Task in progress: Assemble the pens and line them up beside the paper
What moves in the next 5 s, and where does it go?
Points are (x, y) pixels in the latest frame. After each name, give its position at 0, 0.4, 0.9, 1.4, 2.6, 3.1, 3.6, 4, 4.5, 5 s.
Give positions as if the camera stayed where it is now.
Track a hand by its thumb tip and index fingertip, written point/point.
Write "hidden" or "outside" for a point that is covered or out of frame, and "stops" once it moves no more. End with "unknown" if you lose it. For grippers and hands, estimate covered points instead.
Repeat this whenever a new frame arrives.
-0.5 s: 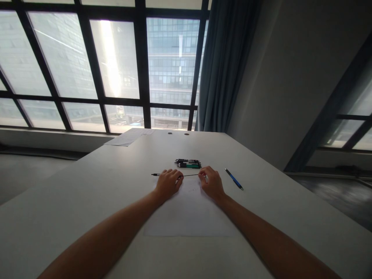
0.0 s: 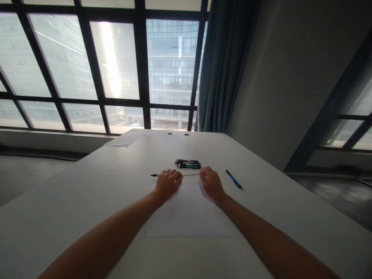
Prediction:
black pen: (166, 176) (167, 176) (165, 175) (169, 173) (175, 179) (169, 176) (170, 177) (173, 176) (174, 175) (177, 179)
left hand: (181, 176)/(180, 178) (182, 177)/(181, 179) (179, 175)/(179, 174) (175, 180)/(186, 173) (182, 184)/(186, 184) (178, 174)/(182, 173) (179, 175)/(183, 175) (179, 178)/(187, 173) (176, 180)/(188, 172) (178, 185)/(190, 179)
right hand: (201, 172)/(200, 176) (198, 177)/(198, 178) (201, 177)/(201, 178) (202, 178)/(201, 177) (200, 179)/(199, 182) (200, 174)/(198, 177) (201, 174)/(198, 177) (194, 179)/(191, 170) (203, 177)/(202, 177) (199, 176)/(197, 178)

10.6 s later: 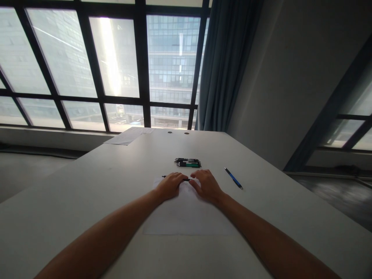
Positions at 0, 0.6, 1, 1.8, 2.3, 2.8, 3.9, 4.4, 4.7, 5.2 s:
black pen: (177, 178) (178, 178) (186, 177) (190, 181) (195, 177) (203, 174) (198, 180) (209, 169) (212, 176) (213, 176)
right hand: (190, 179)/(191, 181) (192, 178)/(192, 182) (196, 174)/(198, 182) (195, 178)/(188, 169) (199, 176)/(192, 172) (198, 171)/(197, 170) (188, 184)/(198, 182) (198, 165)/(198, 170) (198, 181)/(201, 182) (200, 181)/(203, 182)

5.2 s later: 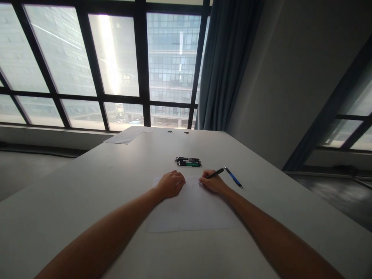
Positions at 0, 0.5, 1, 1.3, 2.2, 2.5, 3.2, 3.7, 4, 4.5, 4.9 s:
black pen: (213, 174) (204, 177) (195, 177) (195, 178) (237, 174) (238, 177) stops
green pen: (189, 164) (189, 164) (189, 164) (189, 164) (189, 164) (189, 164) (190, 164) (196, 164) (193, 168) (191, 173) (193, 172)
left hand: (183, 183)/(186, 184) (187, 184)/(189, 177) (192, 190)/(196, 181) (191, 190)/(195, 183) (187, 186)/(190, 185) (187, 186)/(190, 186) (186, 189)/(190, 191) (185, 184)/(187, 186) (182, 173)/(181, 164) (180, 176)/(181, 174) (180, 176)/(181, 175)
right hand: (201, 180)/(204, 181) (199, 172)/(198, 167) (197, 175)/(196, 164) (197, 178)/(193, 166) (234, 171)/(233, 169) (234, 172)/(232, 170) (200, 166)/(198, 164) (203, 169)/(201, 167) (204, 172)/(202, 170) (200, 163)/(197, 167) (205, 161)/(198, 169)

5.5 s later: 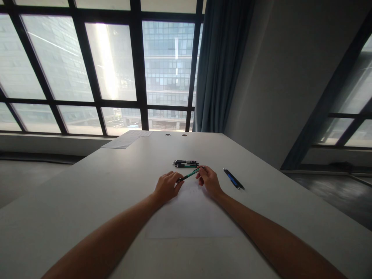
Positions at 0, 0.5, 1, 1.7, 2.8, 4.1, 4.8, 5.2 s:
green pen: (189, 175) (190, 176) (192, 173) (191, 177) (188, 172) (183, 182) stops
left hand: (183, 181)/(182, 180) (185, 183)/(184, 182) (184, 181)/(184, 179) (183, 180)/(184, 174) (177, 176)/(181, 173) (184, 184)/(182, 185) stops
right hand: (199, 167)/(197, 169) (201, 167)/(198, 169) (196, 171)/(196, 174) (191, 179)/(187, 175) (199, 172)/(196, 168) (189, 179)/(191, 188) (188, 181)/(189, 181) (189, 181)/(189, 182)

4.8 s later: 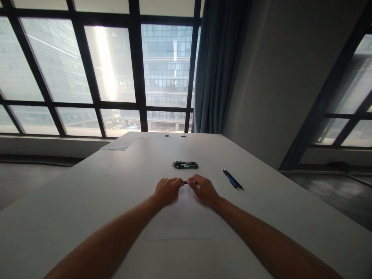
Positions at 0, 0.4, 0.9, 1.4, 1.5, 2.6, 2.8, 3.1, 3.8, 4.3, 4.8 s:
right hand: (188, 182)/(188, 182) (189, 182)/(189, 183) (188, 184)/(188, 182) (189, 185)/(188, 183) (190, 184)/(189, 181) (195, 175)/(192, 175) (195, 175)/(194, 175) (202, 174)/(201, 174) (204, 176)/(202, 176) (205, 174)/(202, 168) (189, 184)/(187, 184)

